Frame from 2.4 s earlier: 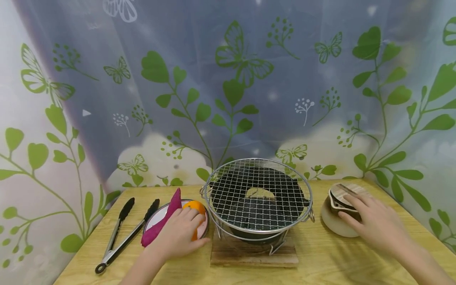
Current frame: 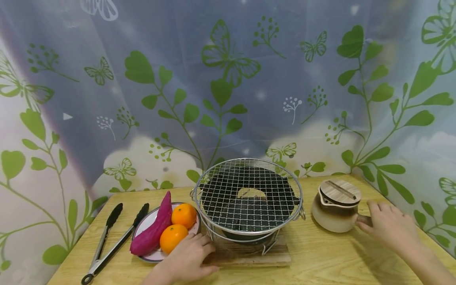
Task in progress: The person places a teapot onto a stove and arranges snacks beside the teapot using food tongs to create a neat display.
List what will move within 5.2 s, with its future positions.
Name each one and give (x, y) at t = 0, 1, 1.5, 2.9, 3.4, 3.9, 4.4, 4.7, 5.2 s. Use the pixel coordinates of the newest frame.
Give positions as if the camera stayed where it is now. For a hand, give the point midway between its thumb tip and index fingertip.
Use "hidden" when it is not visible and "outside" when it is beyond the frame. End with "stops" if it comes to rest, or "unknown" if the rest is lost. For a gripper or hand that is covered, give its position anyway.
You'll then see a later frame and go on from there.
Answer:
ceramic teapot with wooden lid and side handle: (336, 206) (337, 206) (337, 206) (337, 205) (338, 205) (338, 201) (336, 198) (333, 193) (332, 182)
right hand: (356, 212) (355, 217) (353, 215) (354, 217) (355, 215) (356, 212) (355, 207) (352, 204) (352, 193)

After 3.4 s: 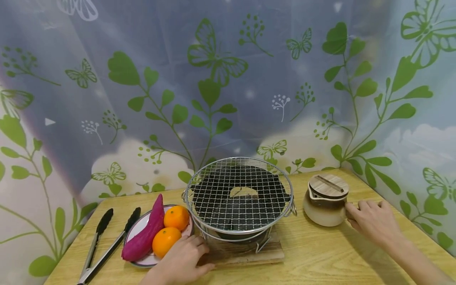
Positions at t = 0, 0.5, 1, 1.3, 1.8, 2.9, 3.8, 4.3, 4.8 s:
ceramic teapot with wooden lid and side handle: (326, 200) (326, 196) (324, 193) (321, 189) (321, 178) (313, 163) (305, 152) (300, 147) (291, 146)
right hand: (344, 208) (345, 206) (344, 201) (341, 198) (340, 187) (335, 172) (325, 162) (321, 156) (312, 156)

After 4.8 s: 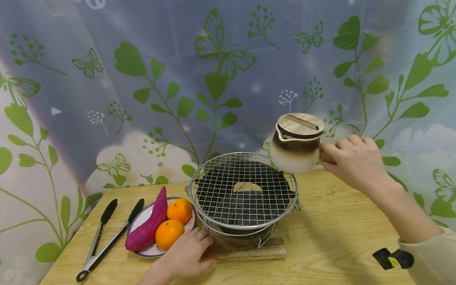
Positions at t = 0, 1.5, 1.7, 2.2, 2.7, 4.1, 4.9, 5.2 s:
ceramic teapot with wooden lid and side handle: (297, 143) (275, 150) (274, 152) (271, 154) stops
right hand: (319, 154) (300, 158) (299, 159) (297, 160) (296, 161) (296, 162) stops

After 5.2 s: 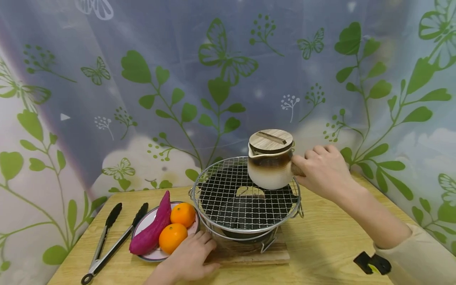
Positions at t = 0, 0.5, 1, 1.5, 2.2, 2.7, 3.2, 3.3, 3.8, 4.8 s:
right hand: (298, 169) (293, 168) (292, 165) (290, 165) (292, 169) (293, 188) (296, 208) (298, 211) (299, 238) (284, 257)

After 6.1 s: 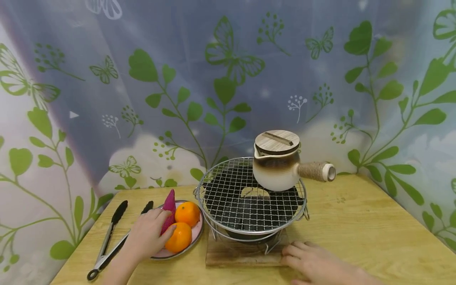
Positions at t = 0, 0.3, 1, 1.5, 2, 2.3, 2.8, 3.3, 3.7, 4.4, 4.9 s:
metal tongs with black tips: (114, 241) (114, 241) (114, 241) (114, 241) (114, 241) (114, 241) (114, 241) (117, 231) stops
left hand: (177, 218) (160, 213) (138, 216) (131, 220) (129, 226) (131, 228) (134, 229) (136, 225) (135, 223) stops

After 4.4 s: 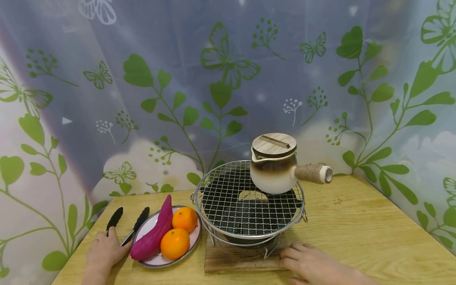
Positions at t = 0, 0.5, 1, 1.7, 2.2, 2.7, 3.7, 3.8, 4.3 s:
metal tongs with black tips: (116, 239) (116, 239) (115, 240) (111, 238) (112, 237) (111, 235) (116, 233) (117, 233) (122, 231)
left hand: (129, 230) (129, 228) (129, 227) (124, 224) (125, 223) (126, 221) (129, 223) (129, 222) (134, 221)

